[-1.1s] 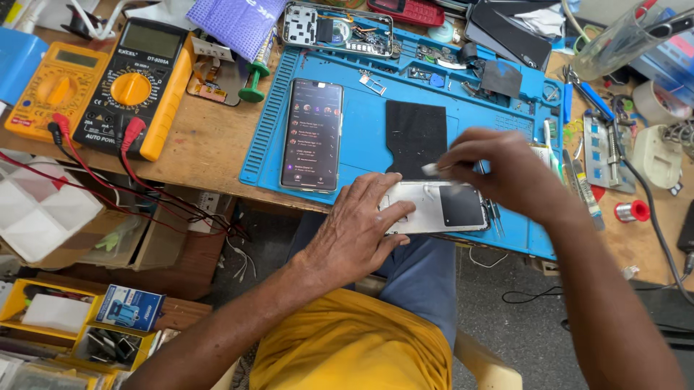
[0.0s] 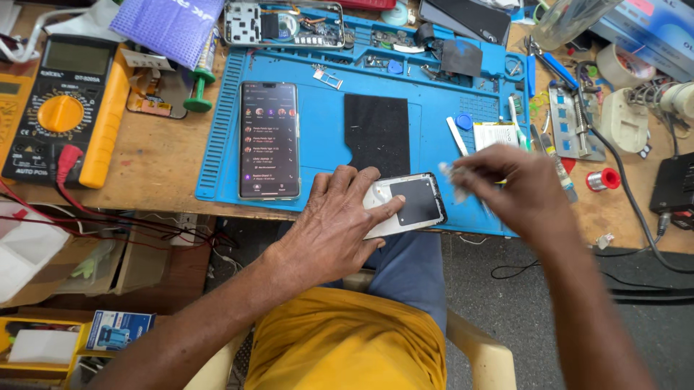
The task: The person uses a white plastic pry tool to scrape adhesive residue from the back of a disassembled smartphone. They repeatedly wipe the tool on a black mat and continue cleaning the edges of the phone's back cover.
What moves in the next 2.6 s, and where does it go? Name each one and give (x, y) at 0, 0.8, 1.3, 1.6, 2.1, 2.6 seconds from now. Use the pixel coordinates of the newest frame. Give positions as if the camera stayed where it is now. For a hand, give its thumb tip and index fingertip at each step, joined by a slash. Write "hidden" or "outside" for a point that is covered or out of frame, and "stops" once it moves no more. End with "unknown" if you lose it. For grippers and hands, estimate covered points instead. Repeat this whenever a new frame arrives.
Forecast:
small white cleaning wad: (453, 180) (433, 181) (485, 155) (434, 184) stops
right hand: (459, 178)/(457, 166) (437, 175)/(447, 180) (485, 144)/(492, 140) (439, 179)/(444, 178) (441, 176)/(444, 176) (440, 163)/(447, 165)

